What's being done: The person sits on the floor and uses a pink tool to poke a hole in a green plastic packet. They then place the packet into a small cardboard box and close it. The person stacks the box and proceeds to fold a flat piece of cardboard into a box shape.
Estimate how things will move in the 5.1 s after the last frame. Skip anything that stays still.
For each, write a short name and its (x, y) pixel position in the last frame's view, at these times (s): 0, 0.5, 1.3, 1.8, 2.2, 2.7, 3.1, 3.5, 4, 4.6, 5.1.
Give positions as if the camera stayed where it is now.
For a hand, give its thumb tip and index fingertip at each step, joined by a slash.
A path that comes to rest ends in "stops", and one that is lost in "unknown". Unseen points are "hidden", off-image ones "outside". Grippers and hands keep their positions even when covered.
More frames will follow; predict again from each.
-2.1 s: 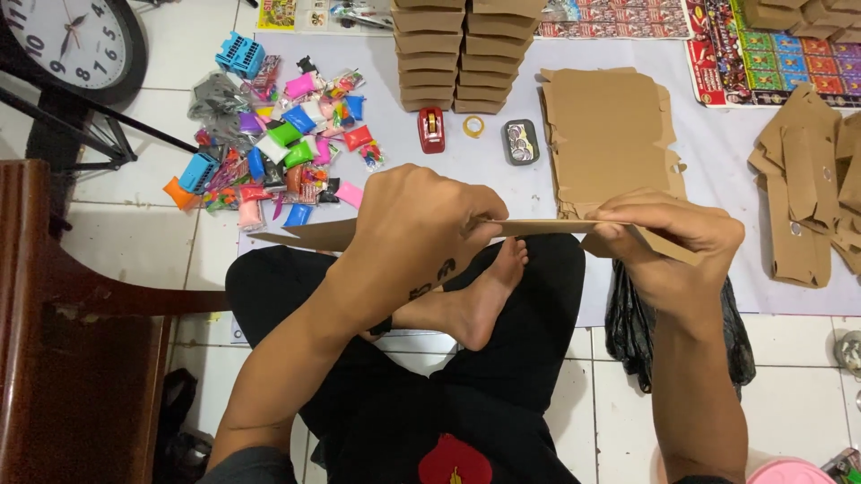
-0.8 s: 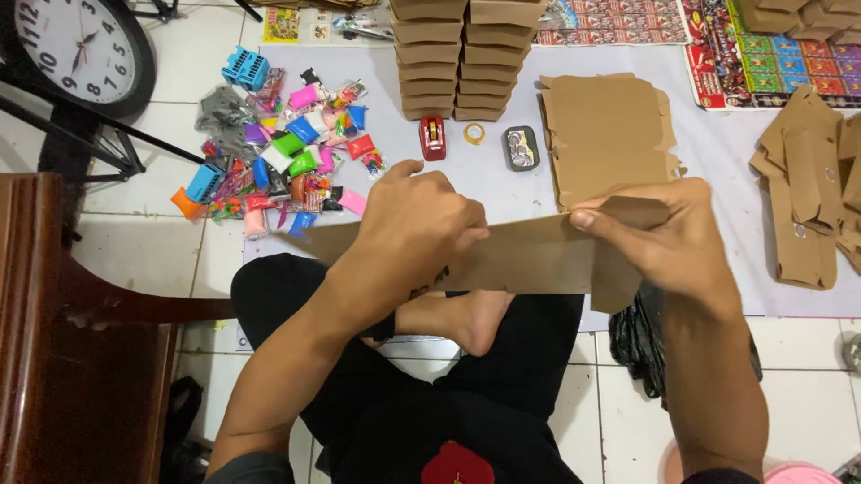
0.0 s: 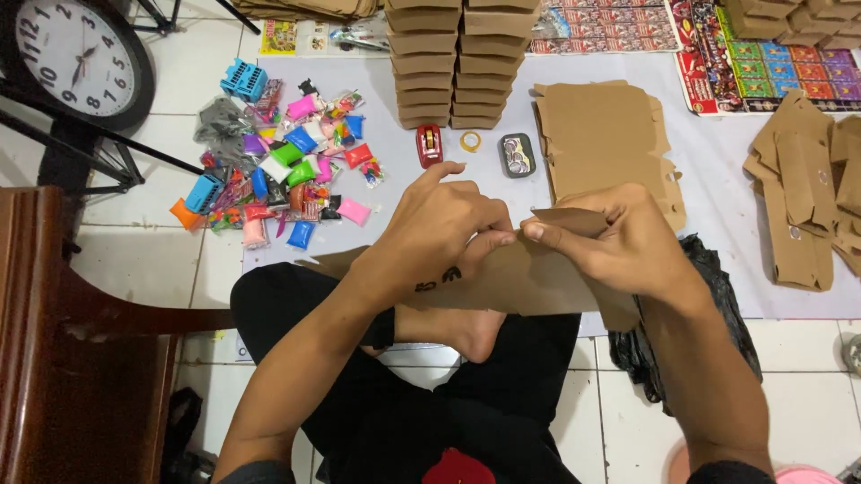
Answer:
brown cardboard box blank: (518, 276) (522, 210) (523, 231) (520, 238) (513, 229) (529, 212) (511, 267) (496, 259) (502, 249) (495, 275) (495, 272)
left hand: (506, 236)/(492, 238) (439, 210)/(439, 204) (438, 215)/(428, 179) (409, 218)/(425, 219) (421, 227)/(433, 218) (406, 221)/(325, 170) (484, 216)/(489, 203) (451, 195)/(437, 244) (478, 223)/(487, 208) (467, 209)/(484, 210) (472, 227)/(489, 220)
right hand: (536, 235)/(534, 246) (693, 133)/(705, 44) (614, 210)/(607, 211) (625, 207)/(613, 208) (600, 217)/(607, 224) (588, 219)/(595, 208) (558, 238)/(565, 214) (564, 237)/(573, 219) (564, 253)/(570, 231) (554, 275)/(527, 243) (532, 256)/(525, 241)

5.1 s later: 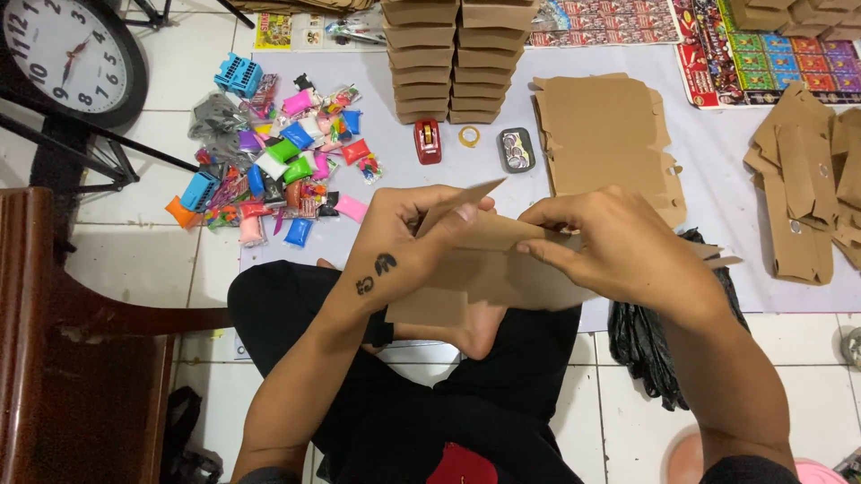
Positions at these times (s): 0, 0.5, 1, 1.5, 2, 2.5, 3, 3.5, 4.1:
brown cardboard box blank: (495, 266) (498, 251) (501, 243) (500, 241) (495, 251) (494, 257) (489, 209) (480, 206) (453, 207)
left hand: (473, 220)/(489, 213) (474, 241)/(487, 215) (464, 231)/(474, 208) (461, 222)/(472, 197) (473, 241)/(488, 214) (462, 242)/(478, 217) (268, 213)/(196, 130) (416, 268)/(412, 195) (407, 219)/(404, 196)
right hand: (533, 250)/(525, 235) (547, 257)/(541, 239) (564, 246)/(559, 225) (564, 237)/(562, 231) (507, 227)/(513, 224) (519, 250)/(524, 240) (558, 171)/(555, 178) (550, 147)/(547, 149) (525, 159)/(527, 167)

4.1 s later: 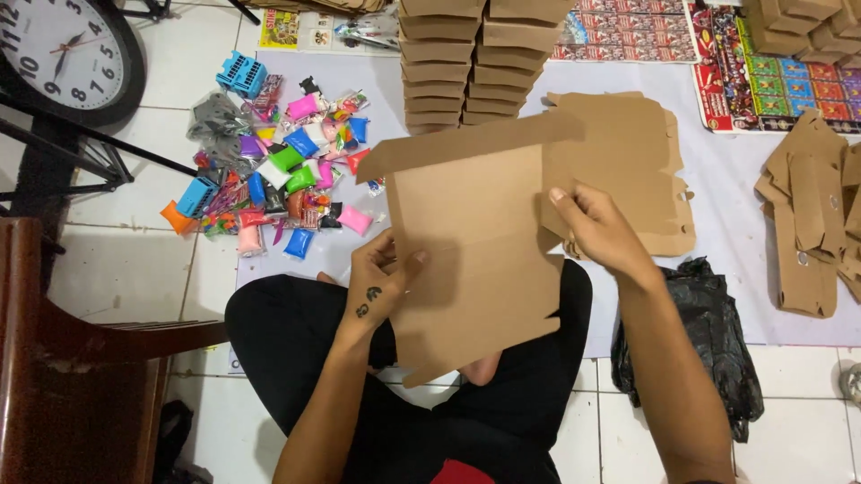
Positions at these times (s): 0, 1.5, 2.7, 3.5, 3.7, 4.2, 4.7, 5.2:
brown cardboard box blank: (474, 242) (468, 211) (483, 220) (475, 214) (485, 212) (519, 191) (522, 207) (526, 221)
left hand: (424, 254)/(421, 227) (403, 232)/(396, 226) (411, 236)/(403, 238) (412, 239)/(406, 240) (415, 256)/(413, 227) (423, 250)/(439, 236) (395, 242)/(440, 222) (448, 255)/(427, 268)
right hand: (553, 195)/(554, 202) (617, 213)/(587, 207) (574, 226)/(583, 249) (577, 239)/(574, 251) (582, 242)/(579, 249) (563, 236)/(585, 223) (577, 245)/(600, 214) (591, 263)/(605, 210)

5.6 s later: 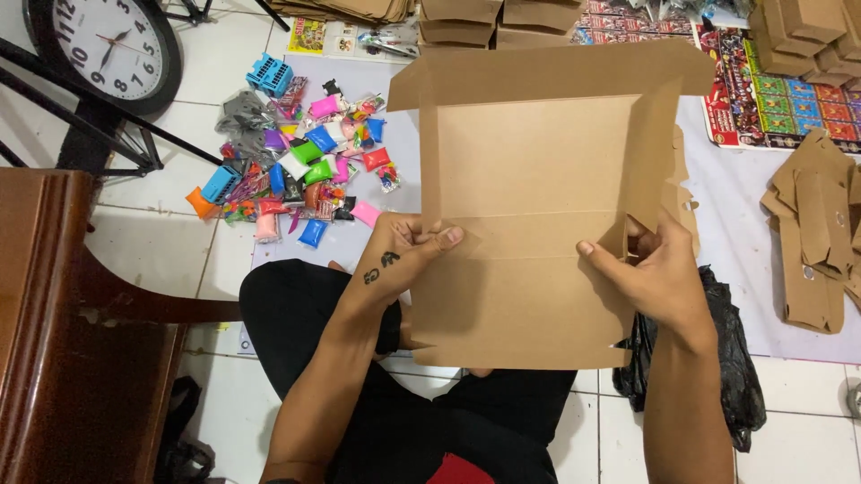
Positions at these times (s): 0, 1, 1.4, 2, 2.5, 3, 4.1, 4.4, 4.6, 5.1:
brown cardboard box blank: (531, 208) (535, 210) (537, 205) (535, 217) (530, 214) (532, 211) (474, 172) (464, 196) (463, 199) (482, 191)
left hand: (459, 234)/(440, 257) (447, 235)/(449, 229) (446, 235)/(449, 233) (452, 223)/(442, 256) (445, 221)/(446, 247) (440, 238)/(451, 241) (417, 243)/(408, 216) (435, 269)/(423, 241) (426, 270)/(414, 242) (425, 276)/(417, 237)
right hand: (590, 252)/(605, 208) (583, 257)/(599, 233) (582, 248)/(593, 256) (583, 254)/(593, 271) (582, 255)/(585, 258) (582, 252)/(585, 254) (580, 240)/(577, 250) (575, 248)/(556, 233) (571, 248)/(554, 226) (653, 239)/(607, 233)

